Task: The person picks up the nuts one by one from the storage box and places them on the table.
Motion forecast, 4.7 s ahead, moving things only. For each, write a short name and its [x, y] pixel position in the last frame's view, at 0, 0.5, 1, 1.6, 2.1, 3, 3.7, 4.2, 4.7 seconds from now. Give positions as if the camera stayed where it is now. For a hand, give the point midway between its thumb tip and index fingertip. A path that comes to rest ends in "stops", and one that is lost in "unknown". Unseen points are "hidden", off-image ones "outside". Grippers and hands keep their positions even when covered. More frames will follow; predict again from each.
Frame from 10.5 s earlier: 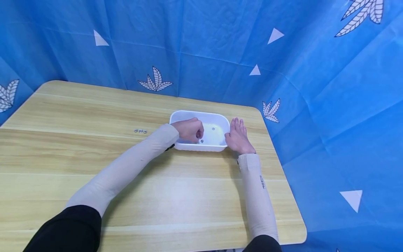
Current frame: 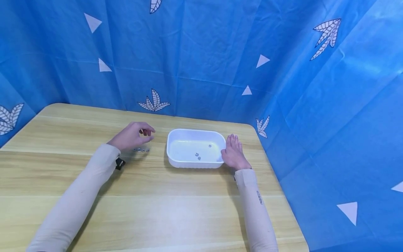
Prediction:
left hand: [151, 136] [164, 132] [180, 136] [190, 146] [194, 152] [195, 154] [196, 155] [196, 158] [196, 158]

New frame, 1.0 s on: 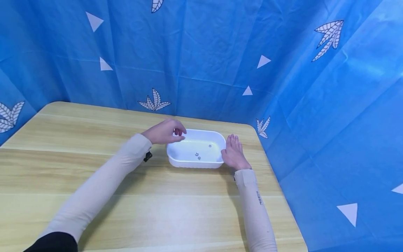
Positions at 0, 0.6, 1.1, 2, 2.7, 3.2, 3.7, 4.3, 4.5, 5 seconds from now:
left hand: [182, 137] [192, 147] [195, 153] [197, 156] [197, 156] stops

